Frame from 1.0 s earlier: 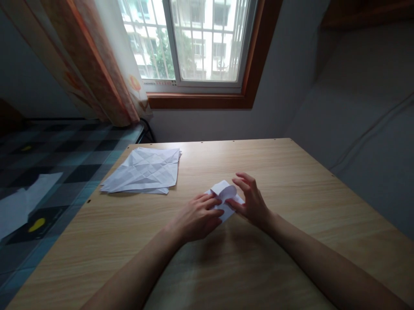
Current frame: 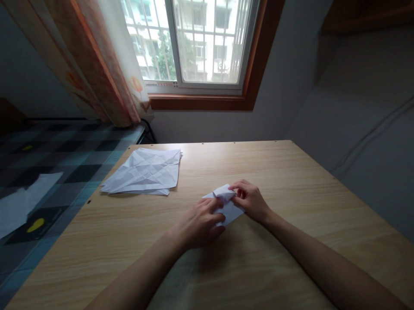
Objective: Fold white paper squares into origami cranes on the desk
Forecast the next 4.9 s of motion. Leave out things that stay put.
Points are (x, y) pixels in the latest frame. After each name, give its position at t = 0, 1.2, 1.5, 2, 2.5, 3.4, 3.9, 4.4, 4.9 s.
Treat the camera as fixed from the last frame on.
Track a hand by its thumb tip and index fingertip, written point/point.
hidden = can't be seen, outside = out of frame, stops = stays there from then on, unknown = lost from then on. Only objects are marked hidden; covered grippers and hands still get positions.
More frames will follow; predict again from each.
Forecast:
folded white origami paper: (226, 204) (222, 215) (223, 218) (225, 221) (223, 217) (222, 215) (223, 218) (221, 205) (219, 206)
left hand: (221, 229)/(222, 224) (215, 203)/(210, 211) (214, 205)/(208, 212) (217, 208)/(216, 212) (221, 224)/(217, 209) (217, 217)/(212, 189) (213, 208)/(215, 207) (196, 200)/(210, 188) (222, 225)/(221, 196)
right hand: (230, 195)/(229, 192) (226, 200)/(232, 208) (228, 204)/(230, 206) (234, 204)/(227, 206) (228, 242)/(222, 205) (226, 213)/(227, 198) (228, 213)/(232, 194) (237, 200)/(229, 200) (222, 216)/(218, 195)

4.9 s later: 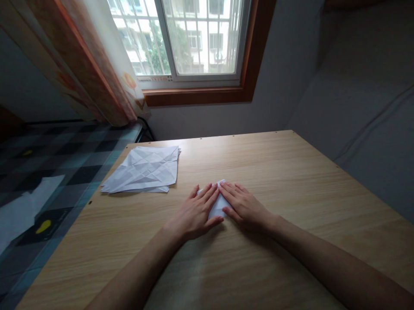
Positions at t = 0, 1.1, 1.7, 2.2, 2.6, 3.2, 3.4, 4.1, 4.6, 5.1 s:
folded white origami paper: (219, 201) (221, 193) (221, 192) (219, 191) stops
left hand: (223, 218)/(222, 190) (218, 216)/(217, 191) (217, 211)/(213, 188) (216, 210)/(213, 187) (216, 211)/(213, 190) (212, 202)/(210, 200) (209, 195)/(205, 202) (212, 201)/(217, 194) (207, 197)/(211, 182) (208, 195)/(211, 189)
right hand: (223, 210)/(218, 189) (226, 204)/(226, 180) (229, 204)/(228, 181) (229, 200)/(225, 193) (239, 194)/(231, 190) (228, 198)/(232, 202) (228, 198)/(232, 202) (227, 201)/(228, 198) (230, 196)/(231, 198) (228, 196)/(230, 198)

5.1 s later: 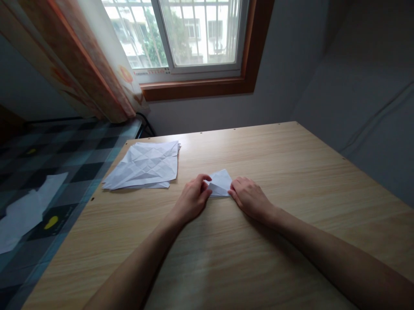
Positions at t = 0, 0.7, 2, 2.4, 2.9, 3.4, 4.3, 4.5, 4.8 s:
folded white origami paper: (219, 183) (219, 183) (227, 189) (226, 194) stops
left hand: (209, 190)/(212, 184) (208, 191)/(209, 183) (219, 212)/(223, 203) (218, 210)/(219, 207) (220, 214)/(228, 203) (222, 214)/(231, 206) (227, 221)/(230, 200) (230, 222)/(227, 193) (230, 227)/(223, 182)
right hand: (230, 190)/(232, 193) (230, 191)/(227, 190) (252, 180)/(241, 169) (242, 191)/(234, 187) (236, 190)/(232, 192) (233, 188)/(230, 187) (234, 202)/(234, 203) (229, 208)/(229, 193) (226, 216)/(227, 179)

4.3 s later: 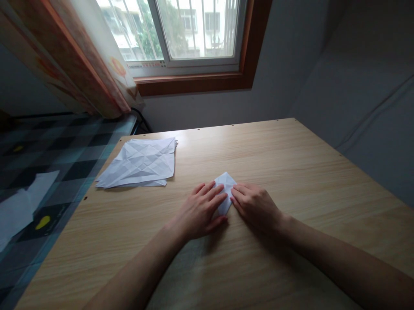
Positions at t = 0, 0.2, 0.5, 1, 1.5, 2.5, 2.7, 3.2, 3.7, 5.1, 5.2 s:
folded white origami paper: (224, 191) (224, 191) (223, 192) (227, 194) (220, 185) (219, 187) (219, 187) (219, 187) (219, 177) (222, 182) (221, 183)
left hand: (225, 218)/(228, 197) (228, 219)/(225, 190) (228, 224)/(221, 179) (229, 223)/(221, 190) (224, 207)/(208, 192) (220, 204)/(214, 187) (219, 204)/(213, 188) (219, 204)/(214, 185) (215, 194)/(209, 190) (211, 198)/(219, 199) (211, 196)/(216, 194)
right hand: (232, 199)/(232, 200) (227, 205)/(227, 190) (224, 213)/(225, 176) (240, 200)/(229, 194) (233, 205)/(227, 193) (237, 201)/(233, 203) (237, 196)/(238, 202) (234, 197)/(235, 204) (222, 203)/(222, 197) (219, 216)/(212, 194) (220, 217)/(211, 194)

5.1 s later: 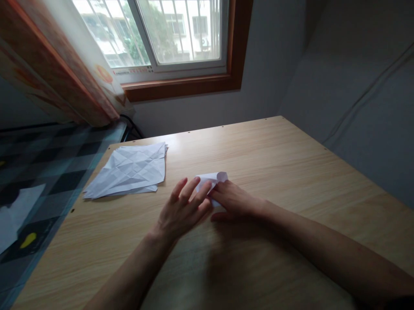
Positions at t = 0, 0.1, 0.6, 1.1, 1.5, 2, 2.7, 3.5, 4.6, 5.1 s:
folded white origami paper: (212, 184) (212, 185) (209, 182) (206, 183) (206, 184) (205, 184) (203, 183) (202, 179) (202, 185) (208, 197)
left hand: (202, 201)/(210, 201) (202, 199)/(207, 196) (197, 195)/(201, 194) (202, 192)/(195, 196) (202, 192)/(197, 190) (192, 200)/(201, 191) (194, 189)/(192, 193) (195, 185)/(179, 160) (189, 180)/(191, 178) (191, 189)/(193, 194)
right hand: (212, 218)/(204, 197) (212, 219)/(203, 197) (213, 215)/(209, 200) (218, 194)/(219, 197) (220, 193)/(216, 198) (216, 197)/(216, 199) (219, 195)/(219, 198) (218, 196)/(207, 198) (210, 231)/(203, 219) (230, 189)/(222, 195)

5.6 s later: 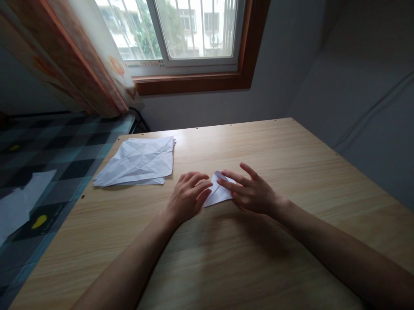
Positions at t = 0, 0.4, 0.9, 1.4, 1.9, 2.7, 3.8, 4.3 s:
folded white origami paper: (217, 189) (223, 186) (224, 180) (225, 178) (225, 186) (233, 195) (238, 230) (234, 235)
left hand: (208, 190)/(213, 186) (212, 196)/(217, 197) (215, 196)/(215, 198) (211, 198)/(220, 196) (224, 213)/(224, 207) (237, 239)/(242, 216) (211, 194)/(213, 194) (209, 194)/(211, 193)
right hand: (232, 191)/(223, 193) (234, 192)/(233, 192) (229, 187)/(231, 189) (233, 184)/(239, 159) (230, 180)/(233, 177) (230, 166)/(229, 166) (215, 201)/(216, 187) (215, 201)/(214, 186)

